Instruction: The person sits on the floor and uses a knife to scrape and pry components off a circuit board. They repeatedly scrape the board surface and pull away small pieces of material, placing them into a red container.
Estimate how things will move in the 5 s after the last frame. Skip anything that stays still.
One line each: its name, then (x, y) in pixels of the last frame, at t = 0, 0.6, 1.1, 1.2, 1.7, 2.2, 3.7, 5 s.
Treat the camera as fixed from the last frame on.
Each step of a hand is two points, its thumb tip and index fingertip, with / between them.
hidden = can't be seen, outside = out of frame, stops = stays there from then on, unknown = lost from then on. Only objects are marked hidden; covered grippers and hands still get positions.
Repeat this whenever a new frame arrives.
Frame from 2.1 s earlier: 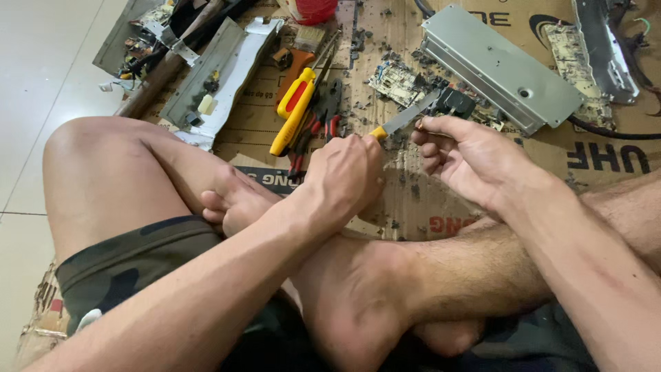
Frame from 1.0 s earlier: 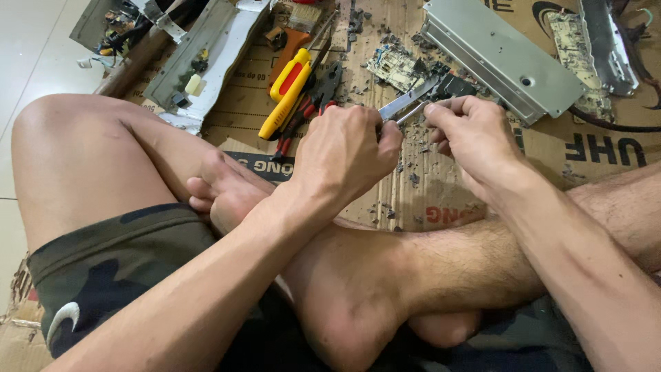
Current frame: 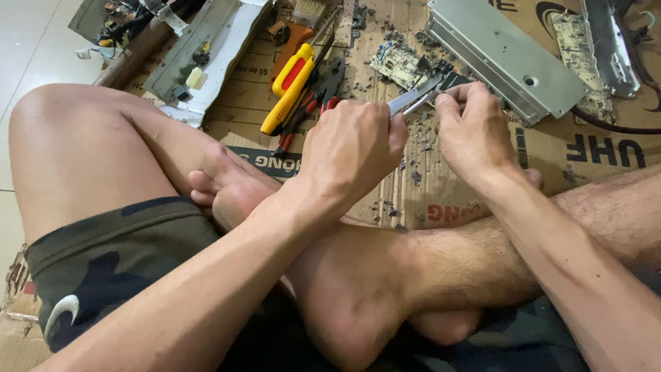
small copper wire coil: (437, 93) (417, 100) (406, 104) (405, 105) (400, 113) (401, 113) (397, 108) (405, 112)
screwdriver with amber handle: (405, 114) (391, 145) stops
left hand: (402, 125)/(386, 141) (408, 111)/(404, 127) (406, 109)/(399, 116) (405, 112)/(398, 119) (399, 109)/(392, 125) (410, 111)/(400, 126) (402, 108)/(390, 117) (398, 119)/(396, 138)
right hand: (445, 101)/(442, 105) (423, 97)/(421, 99) (407, 109)/(407, 111) (409, 109)/(409, 109) (403, 115)/(402, 119) (404, 114)/(400, 119) (397, 113)/(395, 121) (420, 119)/(406, 129)

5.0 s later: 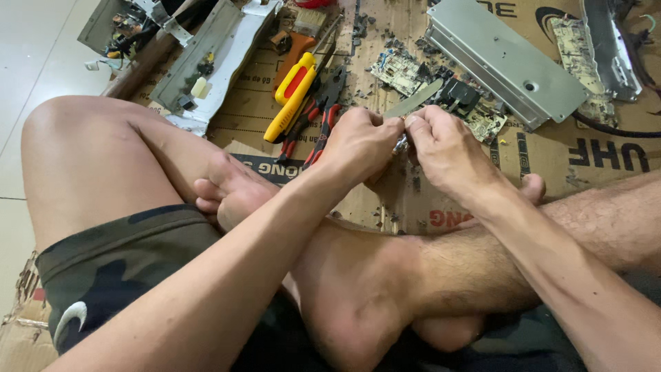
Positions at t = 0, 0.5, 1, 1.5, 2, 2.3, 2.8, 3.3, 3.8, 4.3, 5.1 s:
small copper wire coil: (405, 121) (404, 118) (410, 113) (407, 119) (407, 119) (408, 119) (408, 119) (419, 111) (421, 115) (415, 109) (407, 118)
left hand: (399, 127)/(397, 146) (395, 122)/(395, 125) (401, 115)/(401, 114) (379, 111)/(392, 108) (389, 133)/(381, 137) (387, 129)/(375, 124) (408, 125)/(386, 122) (379, 97)/(371, 117) (399, 113)/(394, 114) (416, 116)/(415, 110) (400, 121)/(401, 121)
right hand: (420, 127)/(407, 137) (417, 125)/(408, 140) (420, 116)/(410, 127) (417, 130)/(414, 124) (416, 137)/(406, 130) (412, 142)/(405, 135) (417, 116)/(409, 137) (419, 112)/(414, 122) (424, 114)/(416, 126) (411, 116)/(409, 126) (418, 117)/(414, 99)

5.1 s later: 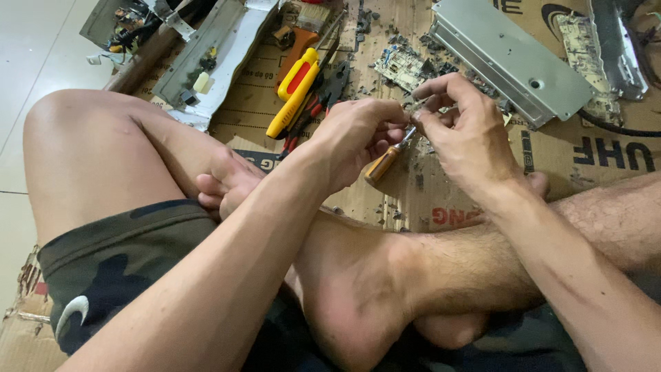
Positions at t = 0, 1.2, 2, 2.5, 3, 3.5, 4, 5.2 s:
small copper wire coil: (410, 114) (400, 116) (397, 123) (422, 120) (428, 113) (426, 113) (403, 108) (408, 102)
left hand: (403, 117)/(404, 117) (397, 115)/(393, 116) (397, 117)/(387, 113) (397, 125)/(397, 124) (412, 136)/(409, 139) (427, 122)/(412, 120) (401, 108)/(402, 101) (401, 106)/(405, 104)
right hand: (421, 113)/(417, 95) (407, 122)/(403, 122) (405, 119)/(405, 117) (427, 123)/(422, 129) (436, 111)/(432, 115) (428, 116)/(433, 100) (409, 137)/(396, 138) (420, 152)/(434, 150)

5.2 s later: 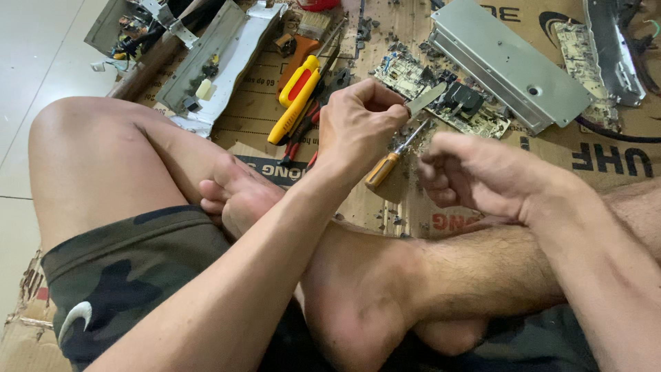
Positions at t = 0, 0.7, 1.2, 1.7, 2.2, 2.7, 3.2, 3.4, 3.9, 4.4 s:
small copper wire coil: (408, 110) (415, 123) (425, 118) (428, 135) (415, 102) (437, 150) (418, 105) (422, 110) (408, 120) (398, 125)
left hand: (401, 114)/(405, 112) (403, 121)/(409, 123) (421, 118)/(416, 119) (423, 137)/(424, 133) (420, 107)/(414, 94) (435, 150)/(436, 141) (415, 109)/(420, 105) (421, 112)/(421, 104) (406, 109)/(402, 111) (396, 114)/(394, 116)
right hand: (420, 158)/(434, 156) (431, 132)/(430, 138) (448, 124)/(445, 131) (505, 75)/(509, 97) (429, 149)/(419, 147) (462, 118)/(462, 141) (503, 30)/(490, 53) (465, 90)/(462, 120) (436, 108)/(440, 74) (437, 110)/(424, 122)

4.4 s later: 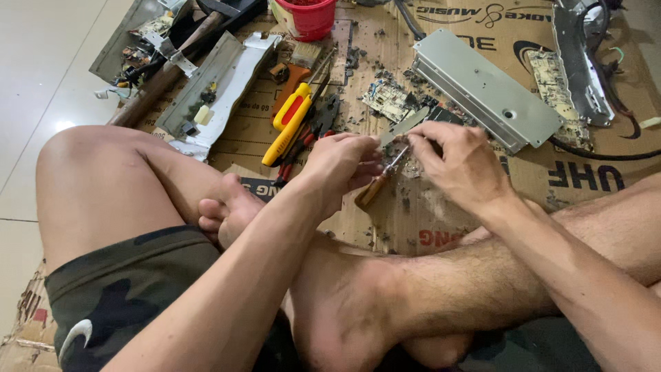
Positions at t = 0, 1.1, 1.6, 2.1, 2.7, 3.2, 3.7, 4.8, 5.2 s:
small copper wire coil: (381, 151) (396, 135) (389, 127) (390, 124) (387, 131) (404, 155) (393, 151) (403, 160) (393, 142)
left hand: (379, 141)/(378, 142) (390, 128)/(386, 140) (387, 133)/(383, 138) (388, 131)/(385, 133) (381, 132)/(374, 132) (403, 154)/(407, 156) (390, 156)/(384, 152) (402, 165)/(397, 164) (397, 140)/(393, 153)
right hand: (415, 138)/(404, 148) (403, 137)/(397, 142) (404, 147)/(391, 163) (411, 139)/(399, 160) (401, 148)/(397, 160) (428, 141)/(421, 153) (411, 131)/(412, 154) (413, 138)/(416, 148) (414, 143)/(416, 172)

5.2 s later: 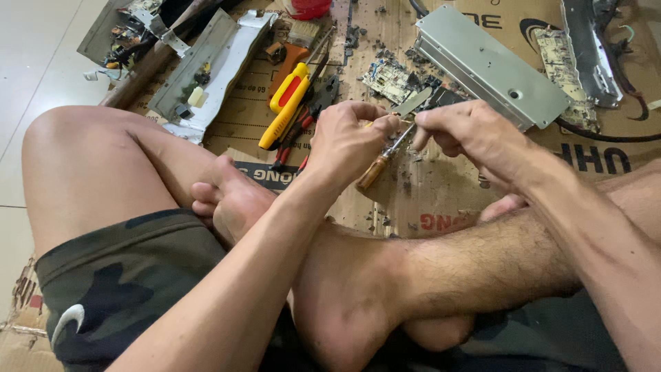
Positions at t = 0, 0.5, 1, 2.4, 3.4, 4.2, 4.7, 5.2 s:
small copper wire coil: (397, 120) (405, 147) (403, 134) (402, 133) (408, 126) (386, 117) (396, 131) (404, 129)
left hand: (401, 117)/(396, 131) (401, 153)/(397, 151) (403, 135)/(398, 139) (398, 134)/(396, 136) (408, 127)/(406, 131) (388, 115)/(383, 128) (389, 135)/(381, 133) (399, 122)/(389, 131)
right hand: (419, 120)/(420, 152) (428, 107)/(421, 129) (427, 151)/(435, 172) (413, 150)/(405, 166) (435, 132)/(446, 151) (436, 137)/(452, 154) (411, 146)/(404, 157) (412, 140)/(407, 152)

